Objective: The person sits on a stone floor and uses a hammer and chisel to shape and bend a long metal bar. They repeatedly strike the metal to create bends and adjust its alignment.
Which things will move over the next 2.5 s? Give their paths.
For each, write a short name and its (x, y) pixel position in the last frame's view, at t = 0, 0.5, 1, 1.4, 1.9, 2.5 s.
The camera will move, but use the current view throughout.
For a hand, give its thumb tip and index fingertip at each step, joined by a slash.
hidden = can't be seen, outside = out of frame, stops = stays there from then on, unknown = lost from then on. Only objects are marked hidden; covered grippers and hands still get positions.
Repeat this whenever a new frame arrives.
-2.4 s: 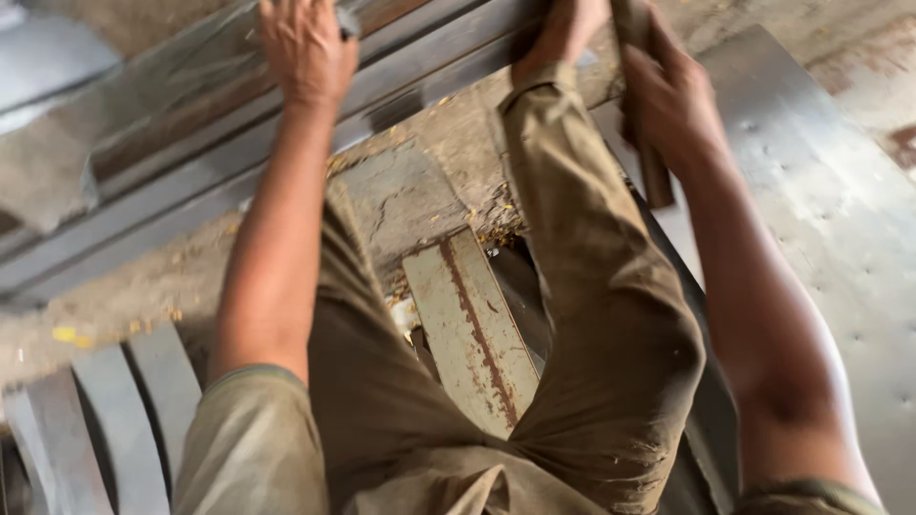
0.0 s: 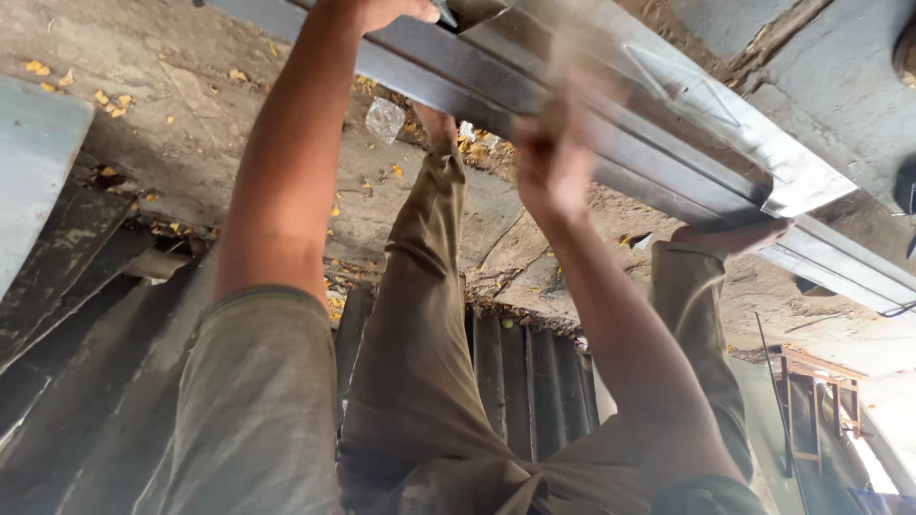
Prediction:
wooden-handled ball-peen hammer: (570, 86) (581, 213) (541, 249) (559, 249) (629, 346) (673, 362)
wide-bladed steel chisel: hidden (392, 30) (377, 49) (366, 62) (357, 57) (364, 71)
right hand: (510, 117)/(532, 64) (570, 262)/(601, 218) (535, 276)/(558, 238) (550, 278)/(572, 241) (635, 361)/(629, 327) (677, 364)/(661, 353)

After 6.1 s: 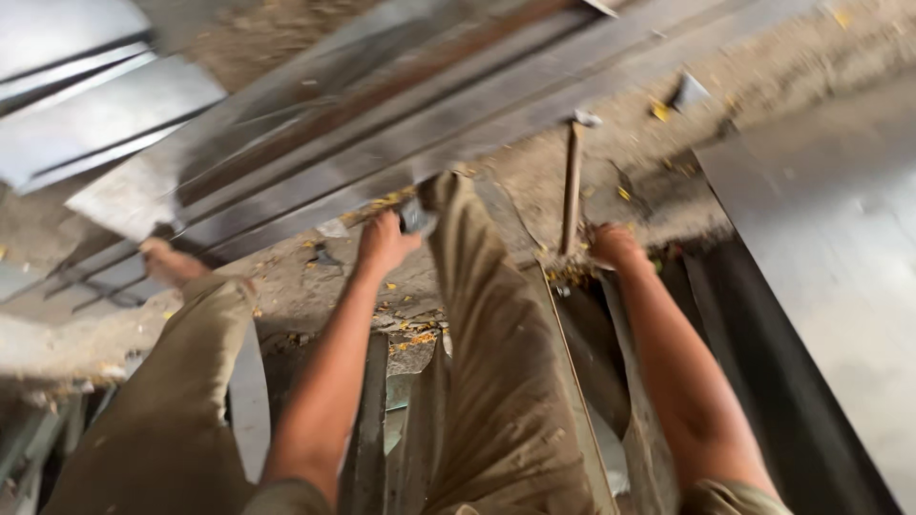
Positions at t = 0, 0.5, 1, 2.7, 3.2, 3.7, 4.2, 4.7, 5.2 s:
wide-bladed steel chisel: (415, 217) hidden hidden hidden hidden (369, 175) stops
long folded sheet-metal piece with wide ends: (343, 79) (361, 64) (446, 22) outside outside outside stops
left hand: (424, 232)/(403, 227) (404, 269)/(397, 250) (84, 386)/(42, 348) unknown
right hand: (597, 224)/(604, 207) (416, 77)/outside (646, 262)/(701, 223) outside (317, 102)/(338, 45) outside (462, 371)/(476, 350) (422, 361)/(439, 349) (361, 288)/(374, 287)

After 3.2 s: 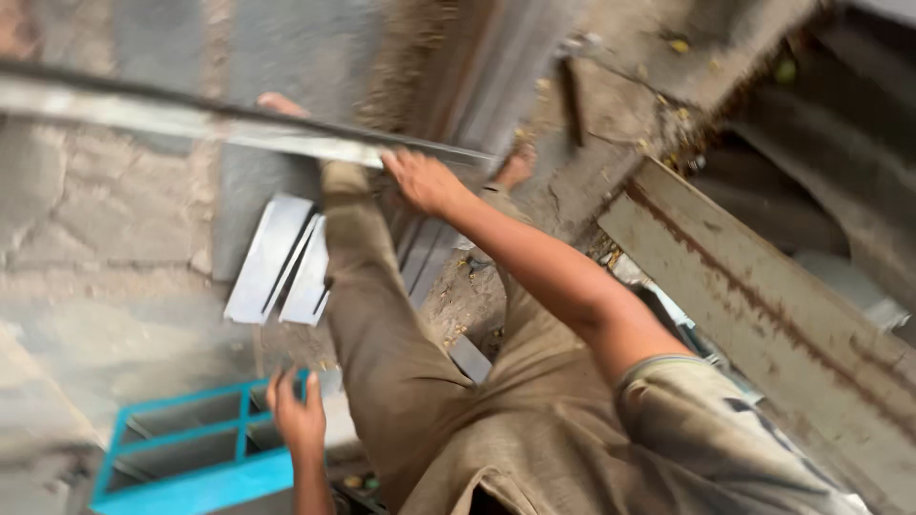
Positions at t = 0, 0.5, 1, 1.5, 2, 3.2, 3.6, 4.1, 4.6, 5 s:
wide-bladed steel chisel: hidden (458, 191) (458, 191) (458, 191) (458, 191) (458, 191) (459, 187) (460, 183) (461, 179) (492, 181)
long folded sheet-metal piece with wide ends: (186, 122) (144, 121) (144, 121) (144, 121) (144, 121) (155, 43) (154, 39) (202, 52) (247, 72) (266, 88)
left hand: (312, 373)/(293, 364) (460, 442)/(434, 452) (479, 260)/(478, 250) (458, 261)/(456, 255) (442, 280)/(450, 273) (423, 228)/(422, 229) (415, 217)/(419, 214) (416, 210)/(423, 203) (425, 202)/(427, 199) (446, 214)/(449, 206)
right hand: (397, 186)/(387, 152) (619, 386)/(634, 394) (599, 279)/(601, 258) (566, 288)/(572, 273) (503, 267)/(511, 261) (453, 207)/(462, 182) (442, 194)/(455, 171) (456, 184)/(470, 167) (445, 177)/(457, 170) (482, 174)/(496, 164)

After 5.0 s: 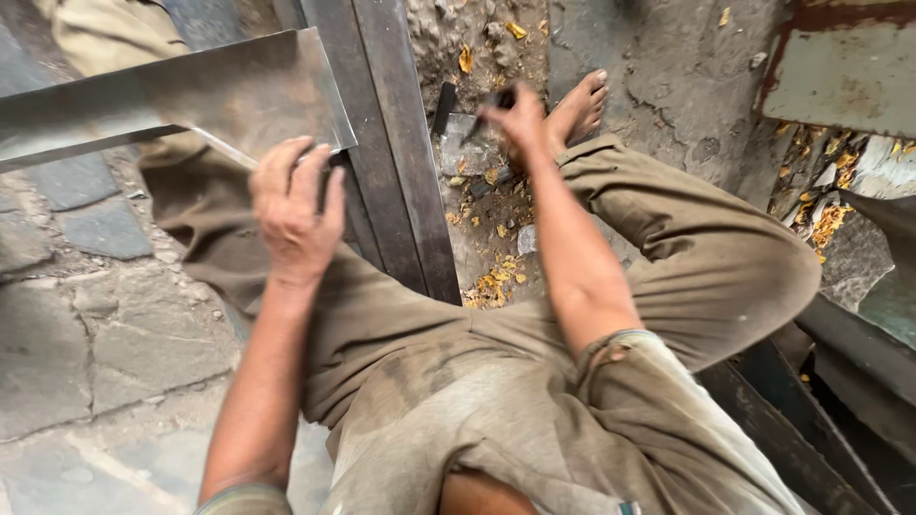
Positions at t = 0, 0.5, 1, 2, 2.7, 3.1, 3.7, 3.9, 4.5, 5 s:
wooden-handled ball-peen hammer: outside outside outside (635, 122) (477, 280) stops
wide-bladed steel chisel: (490, 112) (370, 266) (358, 310) (291, 386) (251, 354) (255, 144) (277, 137) (273, 135) (279, 136) (281, 141)
long folded sheet-metal piece with wide ends: (72, 117) (15, 143) (15, 143) (15, 143) (15, 143) (15, 143) (50, 145) (53, 144) (35, 156) (35, 156)
left hand: (338, 168)/(322, 145) (351, 282)/(338, 229) (350, 313)/(360, 291) (313, 372)/(279, 345) (279, 339)/(244, 310) (307, 141)/(268, 108) (319, 135)/(287, 107) (314, 130)/(287, 109) (319, 132)/(294, 109) (321, 129)/(296, 112)
right hand: (475, 112)/(494, 89) outside outside (600, 115)/(611, 107) (377, 160)/(353, 105) (352, 150)/(328, 106) stops

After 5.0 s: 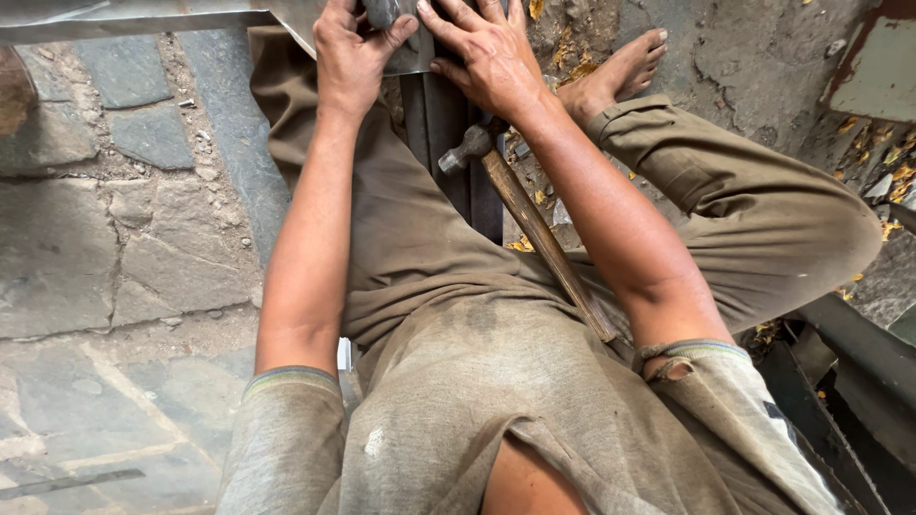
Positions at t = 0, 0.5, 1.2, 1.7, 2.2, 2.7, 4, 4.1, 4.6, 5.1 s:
wooden-handled ball-peen hammer: (531, 225) (532, 218) (584, 141) outside (554, 123) (450, 177) stops
wide-bladed steel chisel: (386, 13) (388, 14) (394, 3) outside outside (214, 38) (144, 63) (188, 74) (204, 70) (191, 65)
long folded sheet-metal piece with wide ends: (122, 14) (122, 14) (122, 14) (122, 14) (122, 14) (122, 14) outside outside (71, 16) outside
left hand: (418, 20)/outside (420, 19)/(398, 14) (426, 14)/outside (445, 2)/outside (394, 3)/outside (195, 23)/(170, 5) (92, 18)/(84, 12) (143, 28)/(129, 20) (150, 18)/(143, 8) (131, 32)/(139, 41)
right hand: (434, 64)/outside (518, 246)/(526, 210) (565, 208)/(578, 193) outside (560, 166)/(576, 161) (475, 179)/(481, 121) outside outside (444, 52)/(460, 49) (424, 19)/(442, 22)

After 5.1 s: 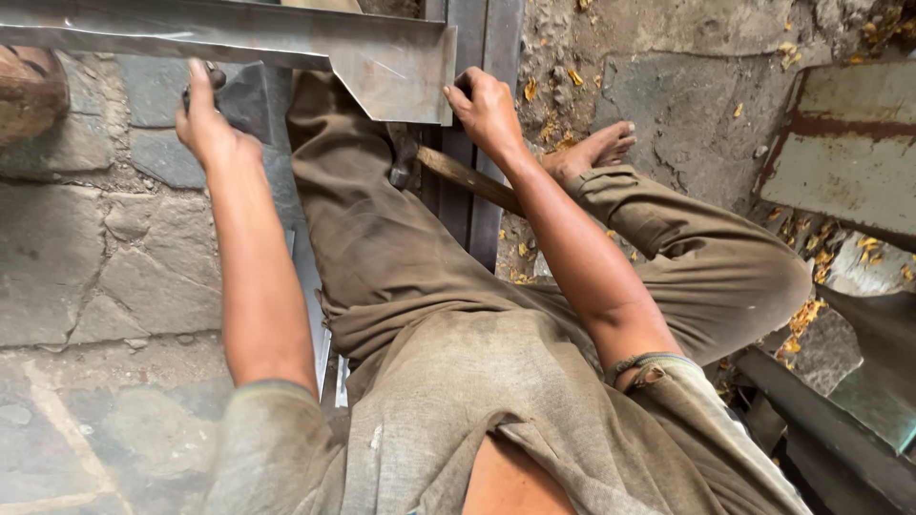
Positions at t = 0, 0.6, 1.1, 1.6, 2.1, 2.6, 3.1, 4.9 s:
wooden-handled ball-peen hammer: (472, 183) (487, 206) (522, 280) (515, 278) (520, 283) (601, 134) (857, 231) hidden
wide-bladed steel chisel: (238, 97) (399, 76) (413, 87) (414, 87) (417, 85) (417, 76) (418, 80) (391, 88)
long folded sheet-metal piece with wide ends: (150, 26) (160, 41) (160, 41) (165, 46) (139, 83) stops
left hand: (196, 64)/(196, 72) (412, 77)/(385, 46) (431, 102)/(406, 58) (437, 103)/(415, 66) (439, 103)/(418, 65) (437, 99)/(413, 59) (439, 105)/(414, 62) (415, 86)/(396, 89)
right hand: (446, 87)/(460, 92) (481, 222)/(501, 200) (521, 290)/(540, 264) (445, 121)/(459, 122) (493, 250)/(518, 231) (570, 200)/(598, 167) (728, 133)/(719, 86) unknown

